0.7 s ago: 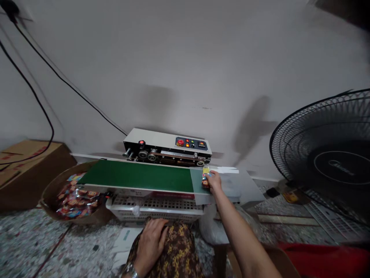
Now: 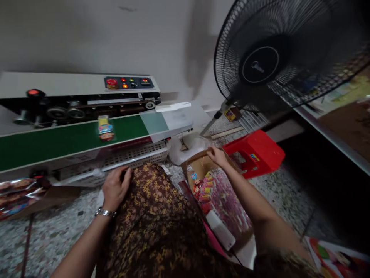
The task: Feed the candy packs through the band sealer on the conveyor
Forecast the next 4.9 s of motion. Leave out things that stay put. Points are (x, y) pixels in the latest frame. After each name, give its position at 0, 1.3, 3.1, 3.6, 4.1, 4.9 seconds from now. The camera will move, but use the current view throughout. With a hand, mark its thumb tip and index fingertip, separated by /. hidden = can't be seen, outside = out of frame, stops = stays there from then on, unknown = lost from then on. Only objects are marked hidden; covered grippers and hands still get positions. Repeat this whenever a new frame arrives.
bunch of pink cartoon candy packs: (205, 184) (209, 184) hidden hidden (208, 175) (228, 169)
left hand: (131, 173)/(130, 168) (132, 172)/(130, 169) (128, 175)/(131, 173) (124, 181)/(128, 177) (129, 174)/(130, 171) (133, 171)/(131, 167)
right hand: (207, 153)/(207, 149) (215, 176)/(213, 176) unknown

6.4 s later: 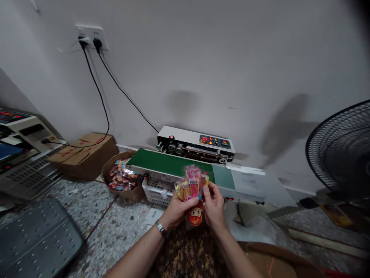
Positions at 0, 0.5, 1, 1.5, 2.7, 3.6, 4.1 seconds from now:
bunch of pink cartoon candy packs: (193, 193) (189, 189) (188, 186) (181, 185) (181, 185) (182, 185) (185, 186)
pink cartoon candy pack: hidden hidden hidden hidden (197, 175) (232, 175) hidden
left hand: (198, 200)/(196, 187) (191, 194)/(191, 185) (190, 190)/(190, 186) (184, 191)/(186, 183) (183, 190)/(184, 184) (186, 189)/(184, 189) (188, 189)/(188, 187)
right hand: (206, 187)/(204, 182) (204, 183)/(204, 178) (208, 177)/(208, 173) (199, 174)/(200, 170) (206, 174)/(203, 169) (240, 169)/(240, 171) unknown

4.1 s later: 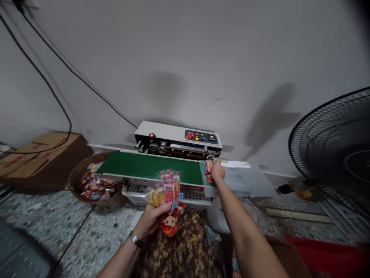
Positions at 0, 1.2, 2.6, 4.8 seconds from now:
pink cartoon candy pack: hidden (218, 169) (112, 162) hidden
pink cartoon candy pack: hidden hidden (182, 175) (101, 174)
left hand: (172, 205)/(172, 201) (176, 202)/(176, 196) (180, 208)/(180, 197) (169, 201)/(169, 191)

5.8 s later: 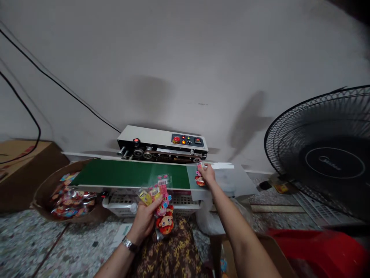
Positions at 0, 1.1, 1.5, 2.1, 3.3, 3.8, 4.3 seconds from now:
pink cartoon candy pack: hidden (199, 175) (167, 173) (167, 173) hidden hidden hidden
pink cartoon candy pack: hidden hidden hidden (207, 177) (132, 171) (132, 171) hidden
yellow cartoon candy pack: hidden hidden hidden (165, 196) (199, 180) (195, 175) (191, 172)
left hand: (163, 198)/(162, 192) (165, 196)/(162, 191) (167, 189)/(166, 185) (163, 191)/(165, 191) (167, 186)/(167, 183) (164, 205)/(165, 202) (166, 209)/(168, 205)

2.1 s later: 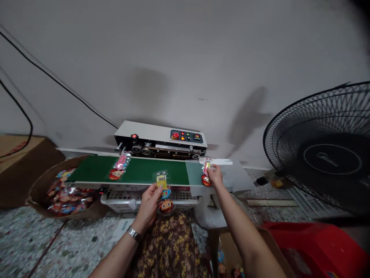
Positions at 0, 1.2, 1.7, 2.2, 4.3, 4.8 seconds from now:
pink cartoon candy pack: (206, 173) (131, 168) (131, 168) hidden hidden hidden
yellow cartoon candy pack: (164, 193) (198, 176) (194, 172) (190, 168) hidden hidden
left hand: (163, 188)/(164, 187) (166, 182)/(166, 180) (163, 202)/(164, 198) (166, 206)/(168, 202) (215, 226)/(211, 208) (209, 217)/(206, 206)
right hand: (208, 168)/(211, 166) (196, 176)/(200, 172) unknown

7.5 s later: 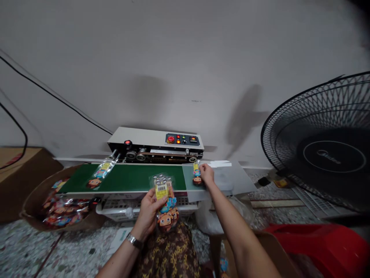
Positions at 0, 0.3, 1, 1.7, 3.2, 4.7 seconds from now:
bunch of yellow cartoon candy packs: (165, 202) (167, 201) (166, 203) (166, 201) (176, 197) (173, 195)
yellow cartoon candy pack: (197, 173) (179, 175) (179, 175) hidden hidden hidden
yellow cartoon candy pack: hidden hidden (177, 191) (193, 173) (159, 174) hidden
left hand: (166, 198)/(163, 189) (167, 196)/(166, 187) (169, 199)/(168, 189) (168, 197)/(166, 188) (177, 193)/(175, 185) (174, 190)/(172, 184)
right hand: (200, 166)/(200, 168) (186, 176)/(184, 173) (182, 187)/(179, 185) (197, 167)/(196, 166) (185, 181)/(182, 182) (183, 182)/(182, 180)

